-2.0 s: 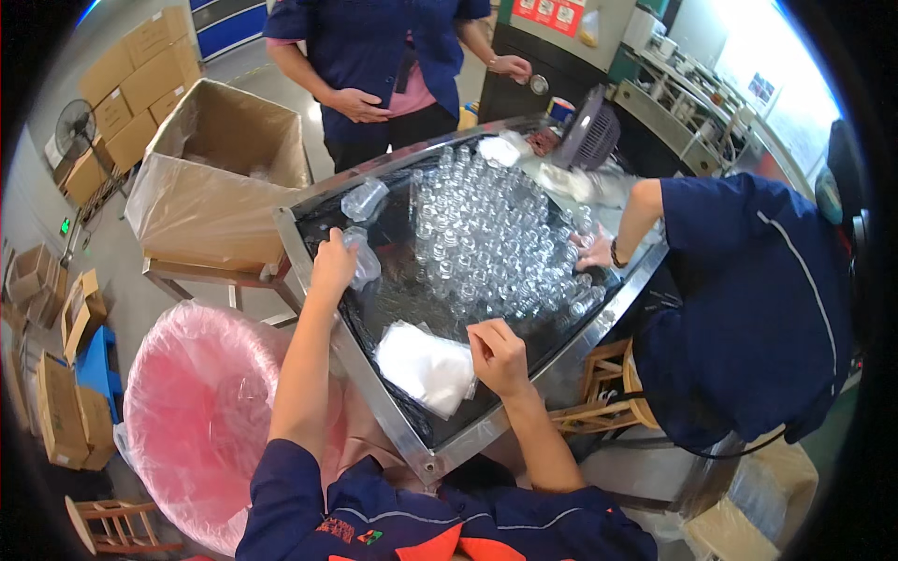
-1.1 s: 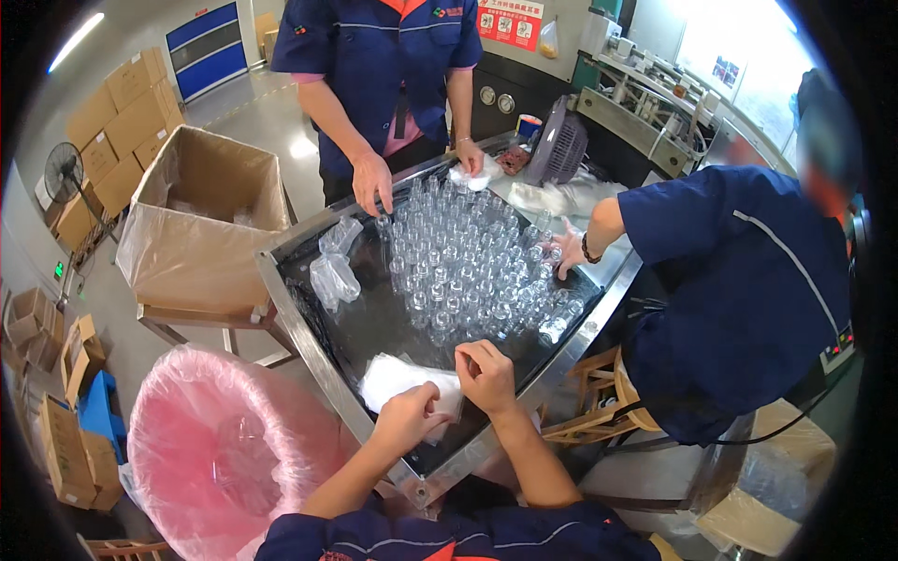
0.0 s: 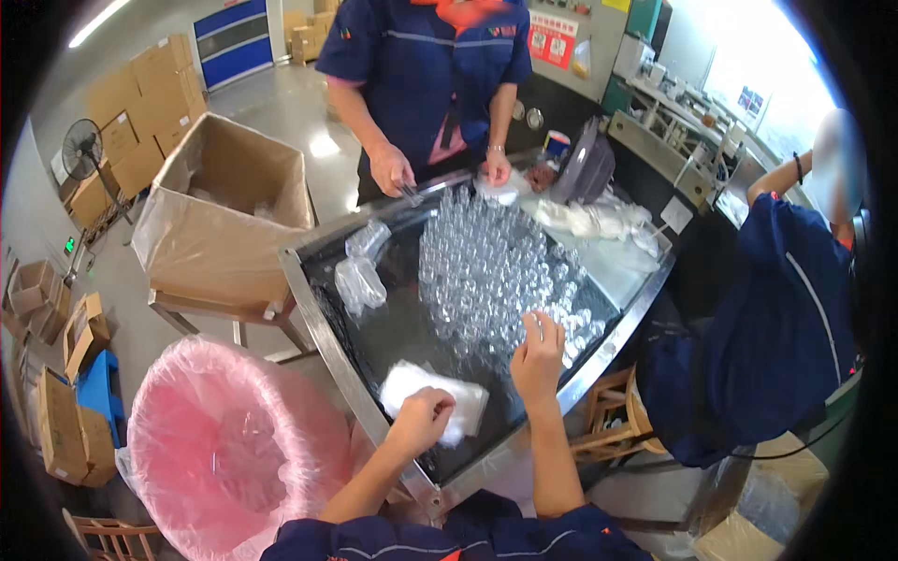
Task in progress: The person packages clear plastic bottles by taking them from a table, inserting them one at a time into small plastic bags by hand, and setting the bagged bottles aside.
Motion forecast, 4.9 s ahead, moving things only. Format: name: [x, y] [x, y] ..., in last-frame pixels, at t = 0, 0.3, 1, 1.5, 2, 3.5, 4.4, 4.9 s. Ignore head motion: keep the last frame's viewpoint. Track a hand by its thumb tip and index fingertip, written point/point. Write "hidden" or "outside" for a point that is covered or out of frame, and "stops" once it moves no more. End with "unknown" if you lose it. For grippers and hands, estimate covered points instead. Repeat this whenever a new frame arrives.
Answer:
clear plastic bottle: [535, 331] [526, 345] [490, 380] [479, 384] [480, 387] [477, 389] stops
left hand: [446, 407]/[449, 402] [446, 407]/[449, 402] [445, 412]/[441, 406] [441, 423]/[439, 417] [445, 429]/[445, 423] [443, 440]/[445, 428] [445, 438]/[446, 424] [444, 431]/[446, 421]
right hand: [531, 339]/[528, 315] [520, 343]/[523, 328] [504, 382]/[513, 368] [496, 388]/[502, 377] [495, 393]/[502, 383] [494, 398]/[500, 385] [494, 398]/[498, 387] [497, 392]/[500, 388]

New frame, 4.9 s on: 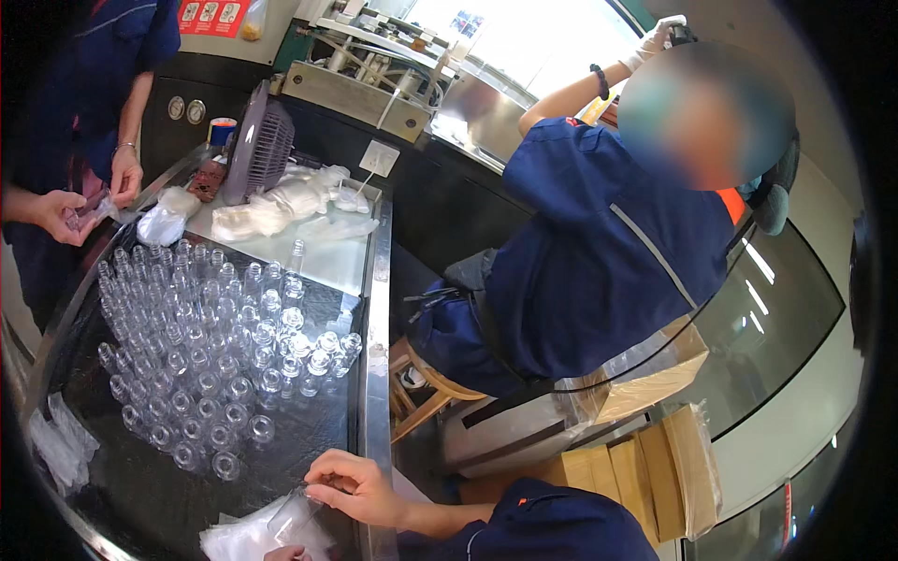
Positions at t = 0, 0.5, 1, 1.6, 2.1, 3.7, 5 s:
clear plastic bottle: [289, 508] [290, 503] [289, 501] [289, 496] [285, 495] [284, 498] [297, 489]
right hand: [311, 490]/[309, 483] [310, 479]/[305, 471] [308, 477]/[305, 471] [307, 472]/[303, 467] [307, 469]/[302, 462] [304, 475]/[298, 469] [324, 466]/[313, 457]

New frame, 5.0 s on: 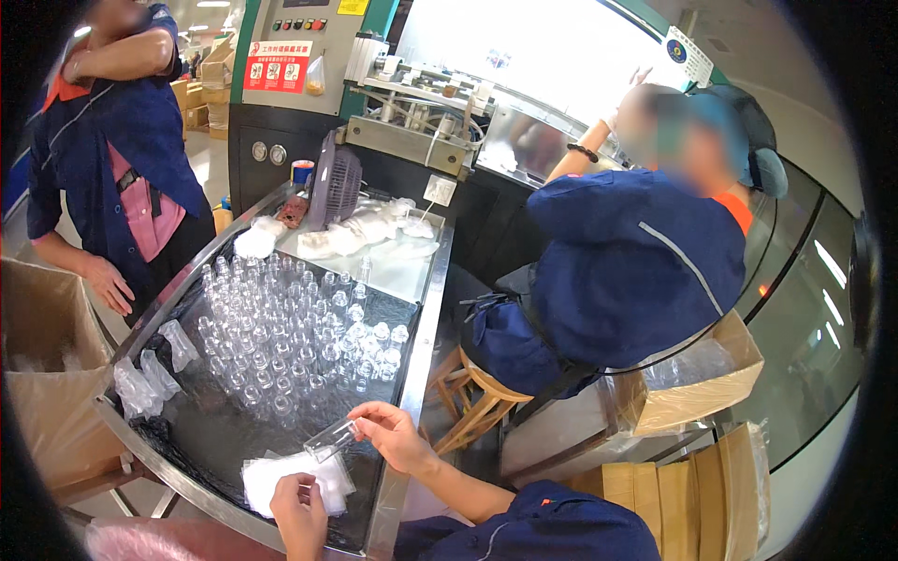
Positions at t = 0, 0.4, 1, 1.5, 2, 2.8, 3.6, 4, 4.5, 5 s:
clear plastic bottle: [333, 440] [351, 418] [365, 443] [350, 466] [333, 482] [196, 425] hidden hidden hidden [180, 391]
small clear plastic bag: hidden hidden [295, 462] [311, 455] [331, 484] [196, 425] hidden hidden hidden [180, 391]
left hand: [314, 489]/[311, 486] [305, 477]/[299, 476] [313, 478]/[292, 462] [334, 475]/[311, 447] [333, 486]/[320, 458] [185, 397]/[177, 398] [185, 423]/[177, 316] [294, 535]/[250, 415] [322, 507]/[289, 435] outside
right hand: [359, 425]/[352, 417] [383, 410]/[372, 393] [383, 433]/[360, 423] [373, 435]/[358, 439] [338, 469]/[324, 457] [281, 403]/[277, 401] [311, 353]/[311, 352] [302, 355]/[302, 358] [311, 346]/[310, 347] [311, 355]/[311, 354]

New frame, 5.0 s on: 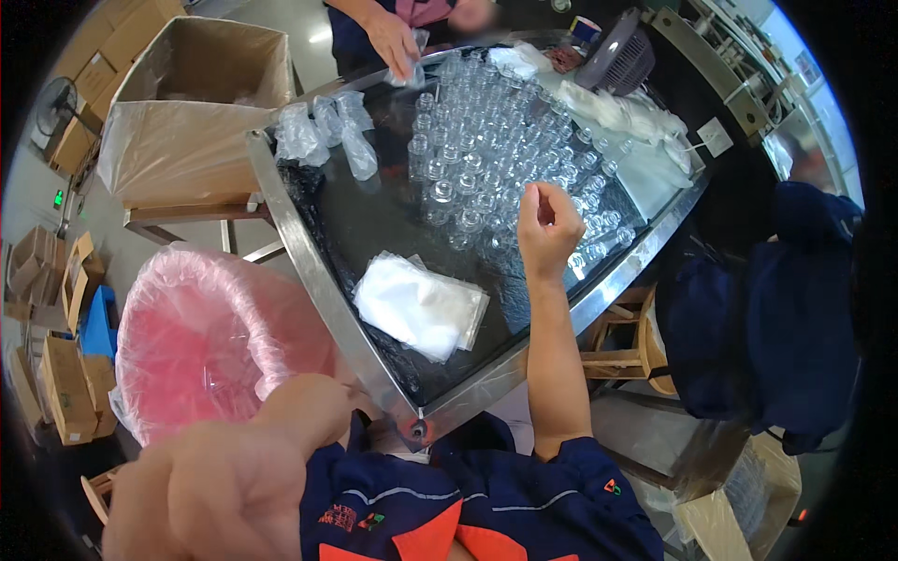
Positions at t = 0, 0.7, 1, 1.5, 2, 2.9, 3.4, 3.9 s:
clear plastic bottle: hidden [542, 264] [535, 274] [566, 280] [460, 274] [436, 295] [447, 336] [345, 203]
small clear plastic bag: hidden hidden hidden hidden hidden [424, 278] [444, 335] [345, 203]
right hand: [533, 189]/[533, 189] [538, 249]/[545, 239] [574, 287]/[599, 274] [606, 300]/[616, 261] [500, 279]/[481, 260] [484, 294]/[475, 290] [466, 334]/[463, 312] [486, 222]/[493, 198]

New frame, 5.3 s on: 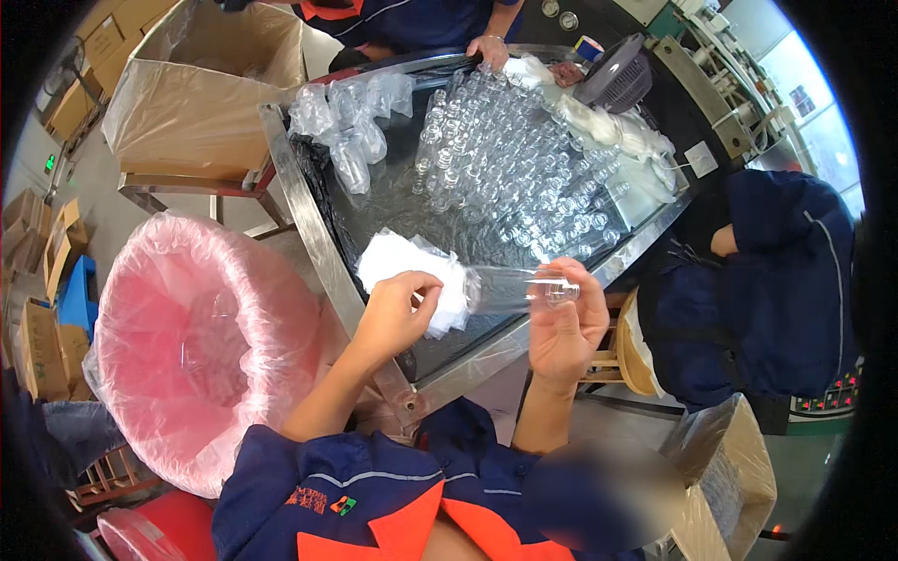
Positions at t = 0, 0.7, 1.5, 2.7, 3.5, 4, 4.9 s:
clear plastic bottle: [516, 290] [524, 311] [479, 331] [349, 197] [341, 182] stops
small clear plastic bag: [428, 288] [427, 286] [444, 290] [349, 197] [341, 182] stops
clear plastic bottle: hidden hidden hidden [589, 251] [525, 292] [516, 302] [545, 273]
left hand: [431, 292]/[437, 290] [430, 291]/[427, 286] [441, 296]/[432, 283] [357, 179]/[335, 158] [427, 304]/[425, 290] [428, 297]/[432, 292] [417, 283]/[418, 275]
right hand: [564, 305]/[569, 270] [552, 312]/[526, 278] [527, 323]/[526, 297] [592, 258]/[605, 238] [562, 309]/[586, 287] [557, 323]/[586, 292] [554, 302]/[547, 273]

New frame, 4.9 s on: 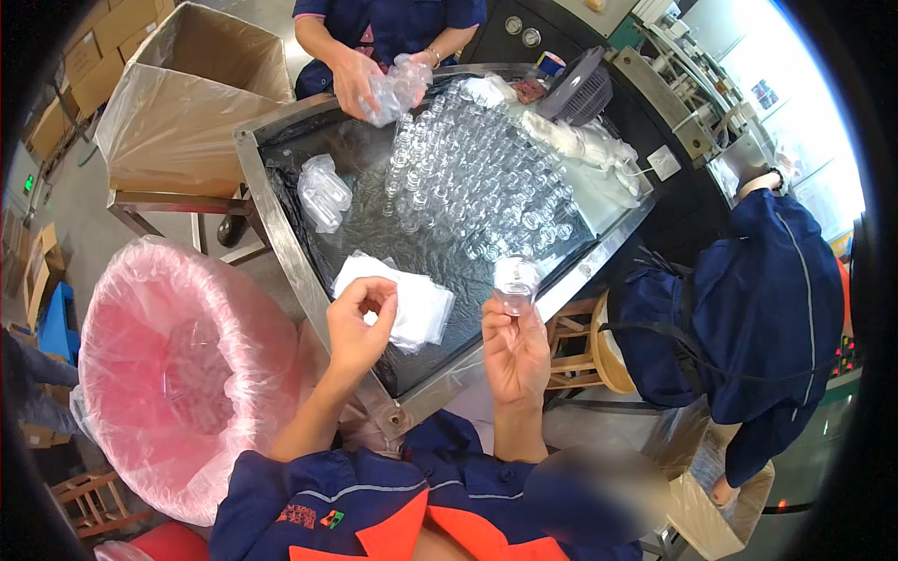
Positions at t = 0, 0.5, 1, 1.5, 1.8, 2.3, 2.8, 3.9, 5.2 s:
clear plastic bottle: [515, 283] [460, 318] [437, 320] [352, 167] [333, 179] [341, 175] [346, 163] [344, 164] [319, 181]
small clear plastic bag: [393, 299] [430, 312] [431, 319] [348, 169] [328, 181] [336, 176] [343, 165] [343, 164] [319, 181]
left hand: [394, 301]/[394, 293] [435, 326]/[441, 287] [429, 333]/[438, 291] [351, 163]/[340, 140] [349, 183]/[335, 157] [359, 213]/[351, 175] [375, 197]/[354, 160] [360, 187]/[351, 154] [398, 300]/[399, 296]
right hand: [526, 310]/[517, 284] [506, 317]/[496, 304] [446, 320]/[450, 300] [469, 218]/[473, 205] [443, 229]/[453, 207] [446, 227]/[458, 206] [447, 226]/[457, 207] [446, 227]/[457, 208] [450, 250]/[454, 236]

